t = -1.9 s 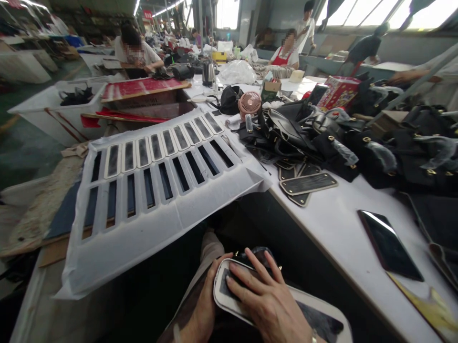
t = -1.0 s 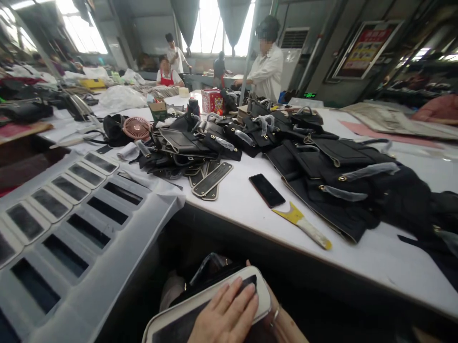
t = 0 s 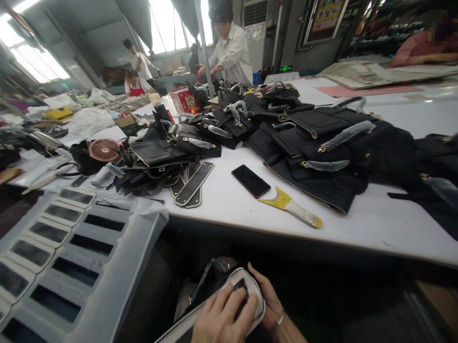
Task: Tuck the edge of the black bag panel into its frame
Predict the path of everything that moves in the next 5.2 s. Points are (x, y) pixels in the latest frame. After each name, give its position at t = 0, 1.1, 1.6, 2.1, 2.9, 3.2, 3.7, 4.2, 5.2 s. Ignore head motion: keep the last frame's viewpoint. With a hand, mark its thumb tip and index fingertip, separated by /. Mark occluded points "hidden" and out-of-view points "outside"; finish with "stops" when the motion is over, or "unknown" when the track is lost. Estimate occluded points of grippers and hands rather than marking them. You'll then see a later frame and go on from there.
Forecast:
black handbag with cream-edged base panel: (213, 313) (210, 312) (205, 322) (199, 326) (198, 327) (216, 306) (217, 279) (207, 310) (223, 309)
left hand: (249, 315)/(256, 297) (252, 308)/(250, 286) (211, 300)/(219, 274) (198, 308)/(208, 297) (202, 309)/(214, 289) (224, 304)/(244, 291) unknown

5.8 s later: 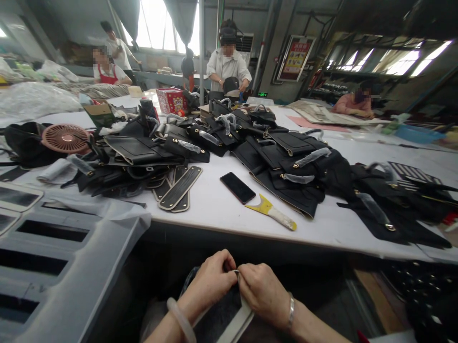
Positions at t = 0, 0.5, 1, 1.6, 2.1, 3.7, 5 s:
black handbag with cream-edged base panel: (220, 313) (220, 316) (219, 315) (218, 315) (215, 314) outside outside
left hand: (230, 278)/(234, 273) (234, 277)/(242, 276) (234, 280)/(243, 280) (232, 281)/(241, 283) (229, 275)/(238, 267) outside unknown
right hand: (241, 279)/(240, 288) (247, 271)/(236, 279) (244, 277)/(231, 283) (241, 286)/(230, 290) (234, 293)/(244, 299) outside outside

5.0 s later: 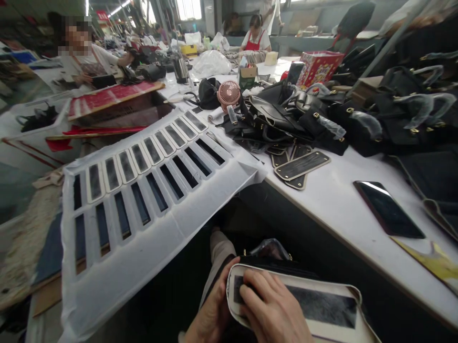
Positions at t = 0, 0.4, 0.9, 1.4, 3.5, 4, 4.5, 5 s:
black handbag with cream-edged base panel: (295, 300) (298, 298) (299, 298) (298, 290) (288, 289) (318, 293) (298, 293) (303, 297)
right hand: (251, 300)/(242, 301) (246, 297)/(239, 301) (245, 299)/(237, 297) (250, 298)/(239, 293) (284, 239)/(289, 248) unknown

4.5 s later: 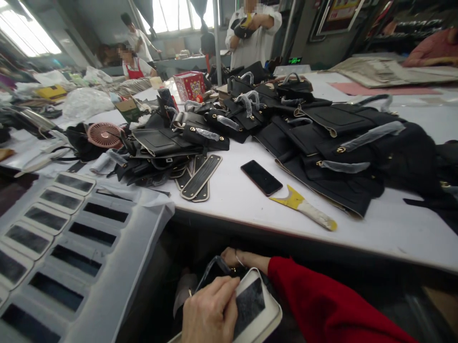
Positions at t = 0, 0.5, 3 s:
black handbag with cream-edged base panel: (230, 310) (218, 327) (222, 320)
left hand: (232, 293)/(242, 283) (225, 298)/(234, 287) (224, 306)/(241, 283)
right hand: (215, 250)/(220, 257) (237, 266)/(241, 273) (211, 271)/(216, 271)

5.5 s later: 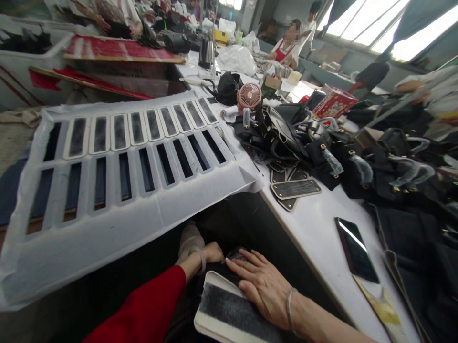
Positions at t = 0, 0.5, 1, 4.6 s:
black handbag with cream-edged base panel: (243, 310) (238, 308) (236, 303) (265, 323)
right hand: (237, 284)/(226, 263) (223, 272)/(212, 264) (216, 266)/(202, 263) unknown

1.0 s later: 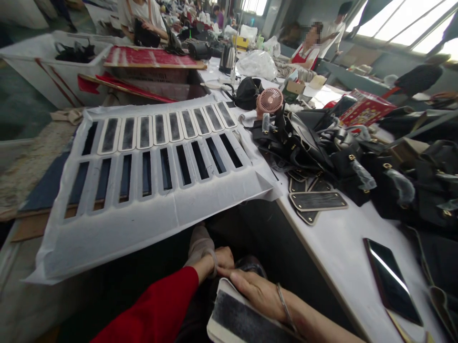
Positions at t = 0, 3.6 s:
black handbag with cream-edged base panel: (250, 316) outside

